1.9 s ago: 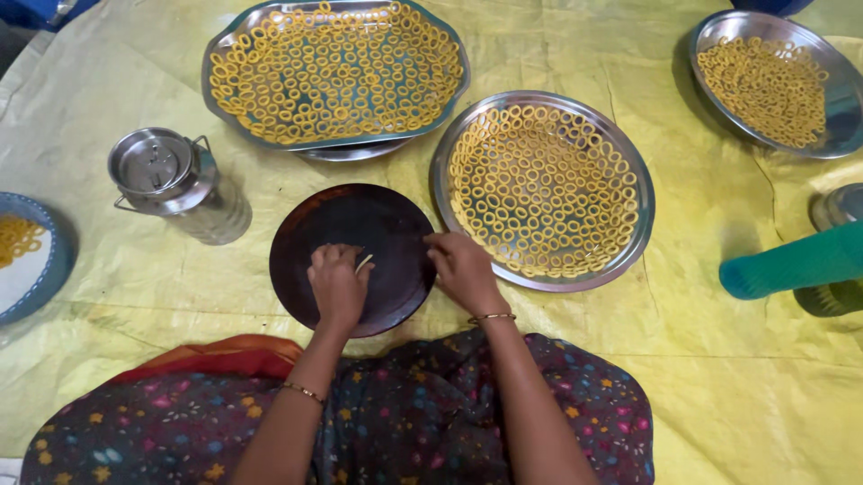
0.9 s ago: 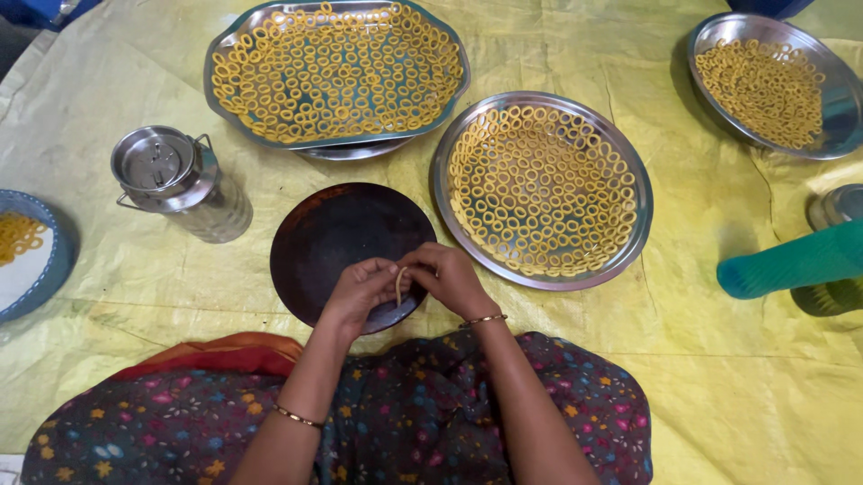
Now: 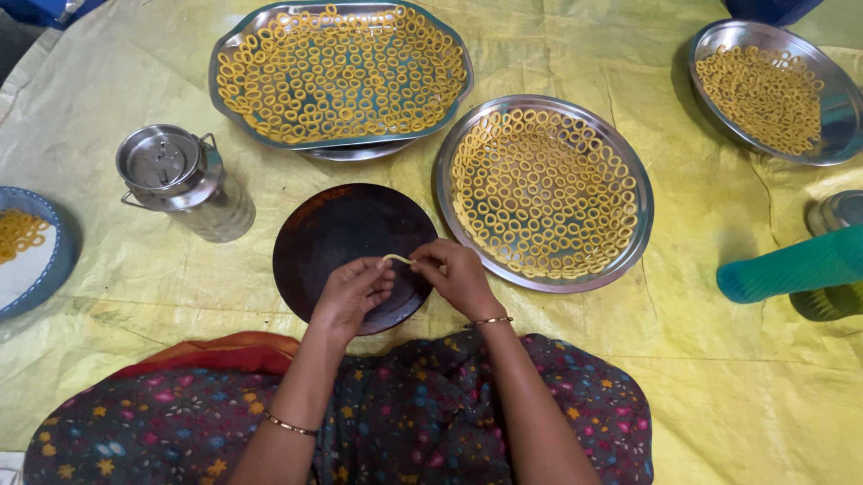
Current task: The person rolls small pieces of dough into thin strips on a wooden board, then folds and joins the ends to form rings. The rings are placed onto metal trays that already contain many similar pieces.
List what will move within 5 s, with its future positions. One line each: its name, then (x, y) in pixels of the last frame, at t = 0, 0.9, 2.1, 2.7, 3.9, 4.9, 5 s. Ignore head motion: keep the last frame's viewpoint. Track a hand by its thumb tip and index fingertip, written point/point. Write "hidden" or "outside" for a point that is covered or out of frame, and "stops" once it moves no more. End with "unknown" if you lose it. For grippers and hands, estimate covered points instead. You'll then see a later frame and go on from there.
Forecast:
thin yellow dough strip: (398, 257) (404, 277) (404, 262) (404, 266) (396, 277) stops
left hand: (382, 266)/(387, 265) (388, 267)/(409, 283) (401, 268)/(404, 264) (396, 277)/(401, 272) (382, 280)/(385, 281) (395, 272)/(396, 270) (395, 273)/(393, 271)
right hand: (413, 266)/(415, 258) (420, 260)/(420, 253) (412, 268)/(411, 265) (404, 273)/(414, 273) (395, 285)/(394, 274) (403, 271)/(400, 249) (400, 274)/(398, 250)

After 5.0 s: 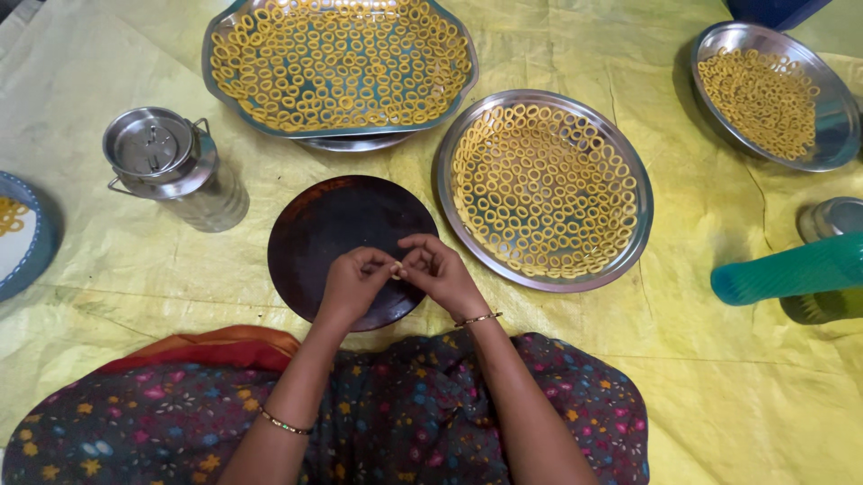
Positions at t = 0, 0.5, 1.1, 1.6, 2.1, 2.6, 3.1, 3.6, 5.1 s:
thin yellow dough strip: (396, 272) (399, 272) (398, 273) (396, 268) (394, 267) (412, 260) (456, 189) hidden hidden
tiny dough scrap: hidden hidden hidden (445, 240) (451, 239) (485, 223) hidden hidden hidden
left hand: (394, 268)/(392, 266) (392, 268)/(396, 271) (393, 273)/(395, 272) (390, 268)/(393, 266) (393, 270)/(397, 267) (409, 261)/(416, 257) (460, 189)/(455, 197) (459, 189)/(458, 190) (360, 276)/(362, 272)
right hand: (401, 270)/(399, 245) (405, 266)/(402, 243) (413, 261)/(412, 240) (447, 239)/(446, 227) (453, 237)/(452, 226) (489, 222)/(485, 216) (542, 207)/(533, 203) (556, 204)/(542, 201) (404, 273)/(407, 265)

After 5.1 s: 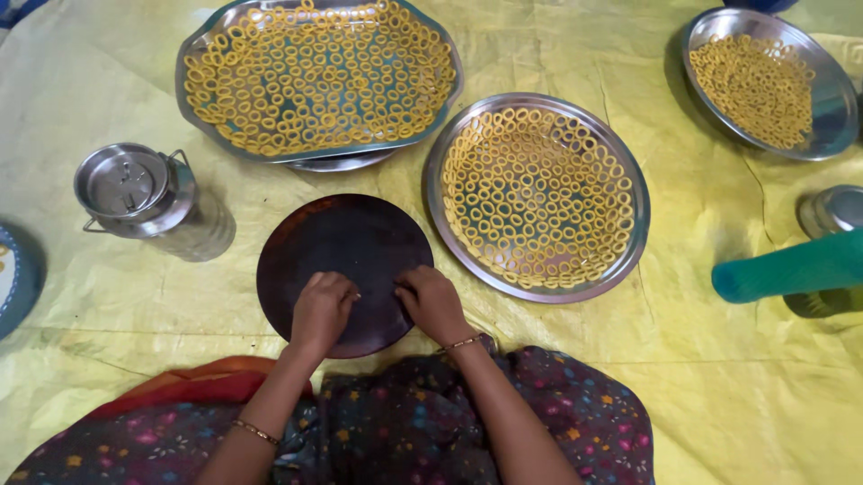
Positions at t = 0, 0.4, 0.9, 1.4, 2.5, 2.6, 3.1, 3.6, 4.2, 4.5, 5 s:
small yellow dough lump: hidden hidden hidden hidden (367, 150) (369, 149) (358, 292) (355, 299) (355, 299) (356, 300) hidden
left hand: (352, 296)/(354, 292) (332, 179)/(335, 180) (332, 137)/(336, 135) (346, 155)/(344, 158) (383, 173)/(374, 161) (382, 177)/(375, 160) (358, 306)/(355, 292) (361, 331)/(355, 302) (280, 310)/(284, 301) (297, 306)/(270, 283) (299, 302)/(271, 278)
right hand: (398, 291)/(401, 283) (397, 295)/(401, 283) (402, 293)/(404, 280) (402, 294)/(403, 282) (401, 296)/(402, 284) (400, 298)/(403, 286) (395, 301)/(398, 289) (405, 328)/(405, 308) (393, 272)/(404, 245) (369, 255)/(388, 222) (338, 268)/(356, 230)

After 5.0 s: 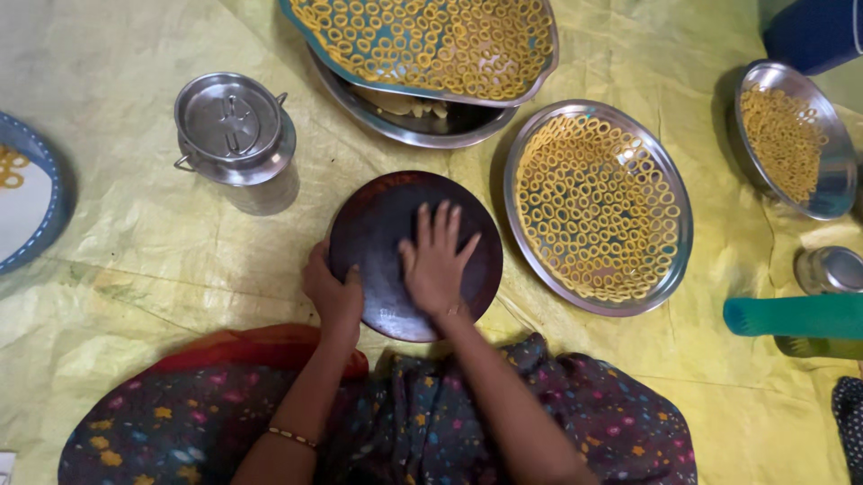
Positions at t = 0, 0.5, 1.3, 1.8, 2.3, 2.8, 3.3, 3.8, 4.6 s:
left hand: (354, 271)/(328, 241) (355, 263)/(330, 242) (355, 262)/(329, 243) (341, 254)/(327, 244) (386, 268)/(425, 251) (383, 319)/(444, 285) (397, 355)/(455, 313) (319, 317)/(400, 278) (296, 269)/(309, 261)
right hand: (403, 242)/(427, 207) (377, 301)/(404, 251) (416, 262)/(442, 225) (434, 291)/(440, 277) (413, 338)/(404, 307) (416, 348)/(445, 294) (400, 375)/(435, 313) (374, 261)/(411, 214) (322, 208)/(321, 201)

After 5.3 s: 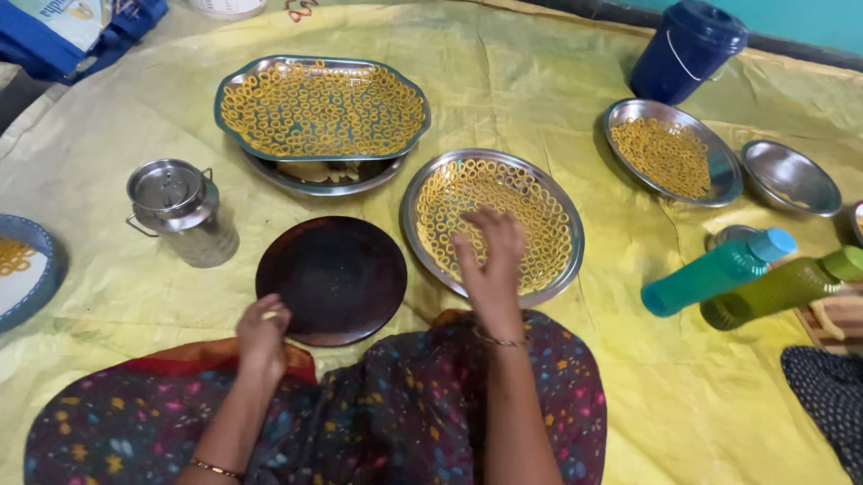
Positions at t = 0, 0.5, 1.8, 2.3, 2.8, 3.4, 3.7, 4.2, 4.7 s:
small yellow dough lump: (270, 317) (358, 289) hidden hidden hidden hidden hidden (349, 317) hidden
left hand: (283, 313)/(279, 298) (365, 294)/(361, 271) (401, 326)/(399, 283) (402, 276)/(389, 236) (399, 265)/(378, 226) (402, 343)/(389, 296) (400, 247)/(377, 210) (387, 356)/(393, 307) (391, 293)/(376, 255)
right hand: (457, 247)/(466, 228) (448, 252)/(455, 237) (409, 238)/(415, 226) (411, 235)/(416, 225) (404, 237)/(410, 226) (402, 237)/(406, 228) (421, 235)/(428, 224) (404, 238)/(414, 225) (421, 243)/(426, 237)

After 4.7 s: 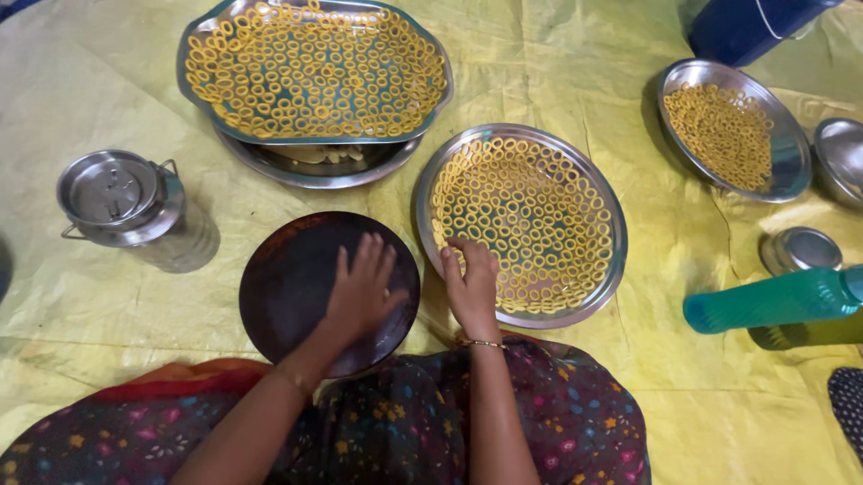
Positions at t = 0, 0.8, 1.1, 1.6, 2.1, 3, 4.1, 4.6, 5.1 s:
small yellow dough lump: hidden hidden hidden hidden hidden hidden hidden (372, 285) (348, 302)
left hand: (403, 294)/(387, 248) (333, 301)/(328, 284) (339, 281)/(302, 233) (368, 341)/(367, 288) (353, 237)/(309, 201) (388, 287)/(349, 245) (397, 319)/(374, 267) (392, 307)/(370, 252) (345, 330)/(323, 288)
right hand: (444, 251)/(449, 240) (425, 259)/(432, 246) (427, 259)/(434, 244) (411, 258)/(421, 241) (401, 260)/(412, 243) (398, 262)/(408, 245) (398, 263)/(407, 245) (397, 265)/(407, 244) (383, 294)/(404, 268)

